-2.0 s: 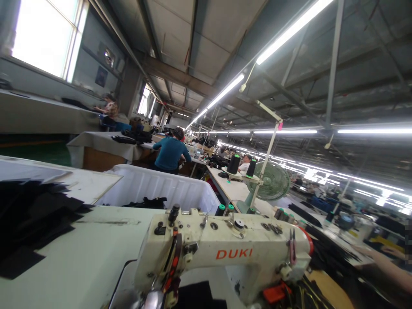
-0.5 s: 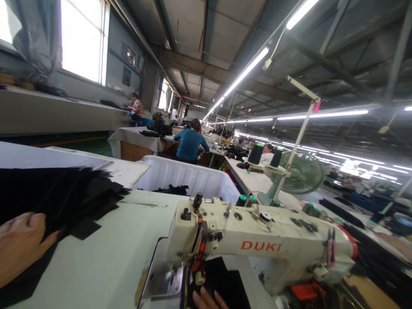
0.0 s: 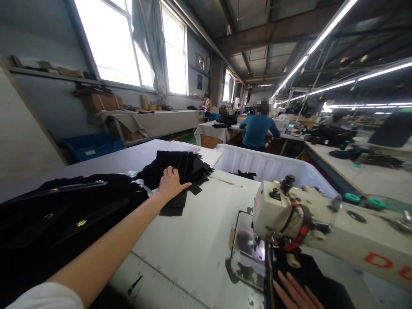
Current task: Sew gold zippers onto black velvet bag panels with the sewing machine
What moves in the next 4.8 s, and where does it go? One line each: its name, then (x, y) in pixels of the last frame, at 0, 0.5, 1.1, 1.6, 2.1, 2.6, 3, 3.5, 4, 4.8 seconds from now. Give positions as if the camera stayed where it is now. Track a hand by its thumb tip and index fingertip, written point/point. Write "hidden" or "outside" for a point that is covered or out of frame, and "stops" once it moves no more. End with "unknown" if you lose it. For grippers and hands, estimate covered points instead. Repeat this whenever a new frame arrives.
black velvet panel with gold zipper and white label: (306, 286) (306, 286) outside outside outside outside outside outside outside outside
plain black velvet panel: (169, 172) (173, 172) outside (220, 299) (220, 299) (226, 288) (225, 284) (224, 281) (225, 277) (225, 274)
left hand: (183, 178)/(179, 171) (177, 167)/(174, 164) outside (254, 287)/(261, 268) (248, 286)/(263, 273) (246, 282)/(266, 269) (245, 280)/(266, 266) (244, 280)/(267, 270) (244, 281)/(267, 267) (245, 272)/(268, 259)

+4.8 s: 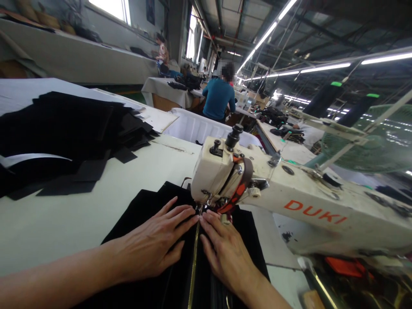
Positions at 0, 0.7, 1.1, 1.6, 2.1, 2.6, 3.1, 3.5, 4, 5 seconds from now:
black velvet panel with gold zipper and white label: (232, 268) (234, 282) (236, 295) (247, 298) (244, 299) (235, 285) (234, 287) (234, 280) (232, 252) (236, 223)
plain black velvet panel: (151, 249) (138, 268) (131, 278) (140, 274) (139, 272) (130, 275) (133, 272) (132, 270) (141, 245) (164, 197)
left hand: (180, 239)/(205, 220) outside/(183, 298) outside/(170, 297) outside/(170, 276) outside outside outside outside outside/(189, 295) (180, 237)/(199, 225)
right hand: (205, 236)/(199, 217) outside/(193, 279) outside outside outside outside outside outside (191, 285)/(184, 289) (200, 224)/(195, 223)

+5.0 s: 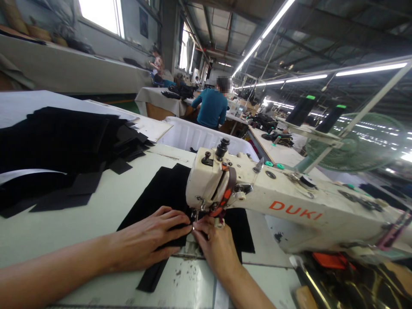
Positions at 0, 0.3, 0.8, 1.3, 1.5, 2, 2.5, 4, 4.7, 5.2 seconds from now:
black velvet panel with gold zipper and white label: (230, 227) (231, 224) (231, 217) (233, 217) (234, 218) (232, 223) (233, 221) (229, 218) (198, 175) (142, 217)
plain black velvet panel: (161, 206) (162, 204) (161, 202) (161, 204) (160, 202) (158, 204) (159, 204) (158, 198) (154, 190) outside
left hand: (177, 244)/(195, 231) (179, 242)/(195, 227) (180, 238)/(195, 226) (178, 239)/(195, 227) (179, 241)/(194, 229) (178, 231)/(191, 221) (177, 238)/(193, 229) (179, 232)/(197, 219) (178, 212)/(185, 193) outside/(123, 277)
right hand: (196, 230)/(191, 229) (200, 228)/(200, 217) (204, 211)/(205, 214) (206, 236)/(204, 237) (202, 257)/(211, 255) (196, 228)/(193, 226) (195, 226)/(193, 226) (199, 228)/(192, 223) (210, 218)/(209, 212) unknown

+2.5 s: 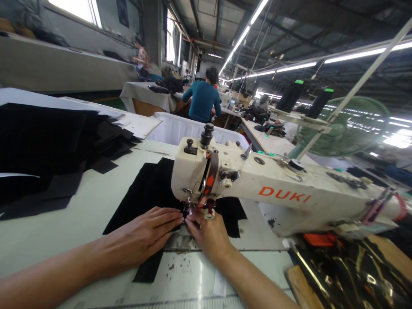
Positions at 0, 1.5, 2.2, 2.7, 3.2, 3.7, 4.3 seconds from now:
black velvet panel with gold zipper and white label: (227, 212) (221, 209) (185, 169) (126, 215) (85, 299) outside outside
plain black velvet panel: (147, 201) (145, 195) (141, 187) outside hidden hidden hidden
left hand: (168, 234)/(185, 223) (169, 227)/(189, 213) (168, 207)/(175, 188) outside/(107, 279) outside/(4, 302) outside/(15, 308) outside
right hand: (187, 220)/(186, 220) (191, 221)/(183, 217) (203, 211)/(202, 205) unknown

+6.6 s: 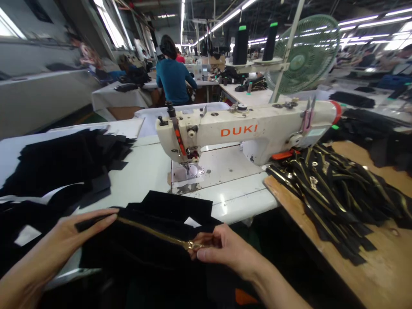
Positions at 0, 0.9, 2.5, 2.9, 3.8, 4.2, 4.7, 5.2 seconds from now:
black velvet panel with gold zipper and white label: (174, 216) (172, 210) (156, 208) (158, 202) (171, 192) (175, 201) (183, 196) (183, 195)
plain black velvet panel: (138, 264) (121, 247) hidden (119, 228) (119, 228) (112, 231) (116, 228) (118, 225)
left hand: (124, 207)/(125, 206) (158, 232)/(161, 206) unknown
right hand: (197, 260)/(189, 253) (163, 263)/(163, 261) (174, 238)/(170, 231) (174, 214)/(167, 208) (173, 211)/(178, 202) (201, 213)/(204, 202) (180, 231)/(165, 228) (177, 228)/(161, 225)

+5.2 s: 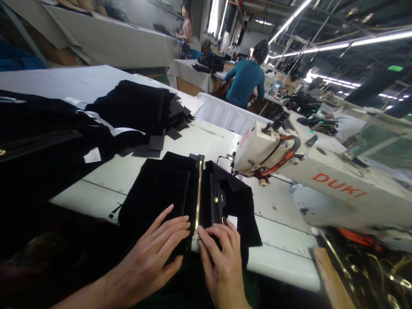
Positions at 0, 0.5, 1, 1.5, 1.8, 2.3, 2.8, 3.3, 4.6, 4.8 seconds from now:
black velvet panel with gold zipper and white label: (227, 208) (229, 205) (230, 208) (225, 205) (228, 203) (219, 193) (218, 194) (219, 200) (245, 174) (238, 175)
plain black velvet panel: (161, 199) (163, 183) (163, 188) (161, 181) (165, 177) (159, 179) (151, 187) (150, 192) (206, 150) (203, 149)
left hand: (178, 244)/(192, 235) (188, 210)/(202, 212) (172, 235)/(188, 230) (177, 214)/(191, 213) (185, 194)/(192, 197) (187, 204)/(192, 205) (170, 230)/(189, 227) (164, 233)/(188, 226) (224, 174)/(229, 170) (223, 172)/(226, 168)
right hand: (209, 242)/(198, 228) (175, 235)/(176, 218) (194, 273)/(196, 283) (182, 254)/(188, 227) (181, 243)/(184, 218) (168, 203)/(161, 202) (209, 238)/(205, 221) (200, 237)/(194, 220) (242, 183)/(239, 181) (249, 179)/(242, 176)

